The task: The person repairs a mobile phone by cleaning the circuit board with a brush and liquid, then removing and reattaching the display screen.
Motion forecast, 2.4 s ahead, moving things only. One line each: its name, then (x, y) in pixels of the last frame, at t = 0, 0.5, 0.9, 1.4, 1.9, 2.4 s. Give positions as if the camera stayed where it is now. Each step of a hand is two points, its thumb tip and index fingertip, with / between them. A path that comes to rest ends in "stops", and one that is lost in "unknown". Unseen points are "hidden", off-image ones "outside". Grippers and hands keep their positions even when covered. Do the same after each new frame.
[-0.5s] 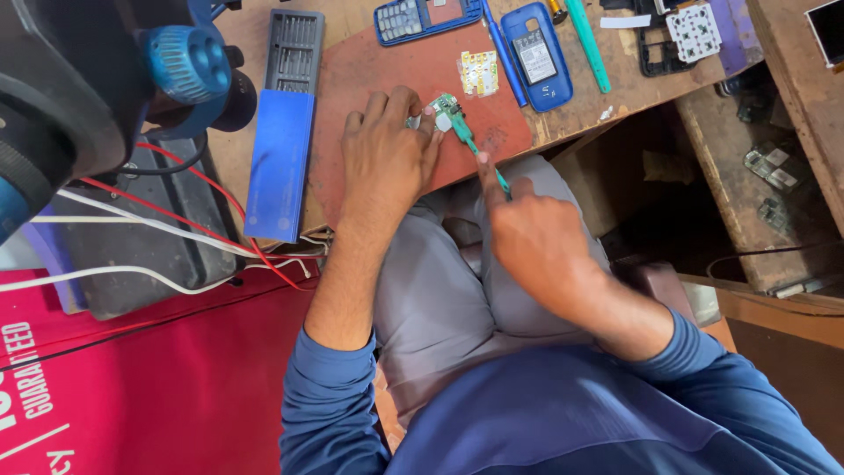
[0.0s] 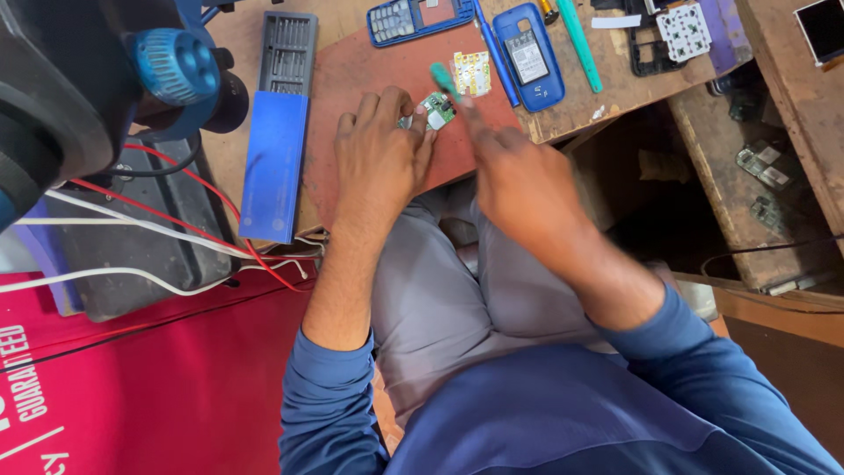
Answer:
green toothbrush: (464, 106) (462, 118) (464, 123) (456, 118) (490, 115) (458, 132)
green phone circuit board: (431, 113) (429, 114) (431, 115) (429, 116) (421, 126) (413, 125)
left hand: (432, 133)/(423, 117) (432, 129)/(422, 119) (432, 129)/(421, 118) (433, 134)/(422, 120) (404, 131)/(404, 114) (414, 145)/(391, 92)
right hand: (487, 164)/(467, 105) (486, 177)/(468, 116) (465, 187)/(469, 119) (459, 196)/(462, 115) (506, 169)/(490, 115) (477, 186)/(454, 131)

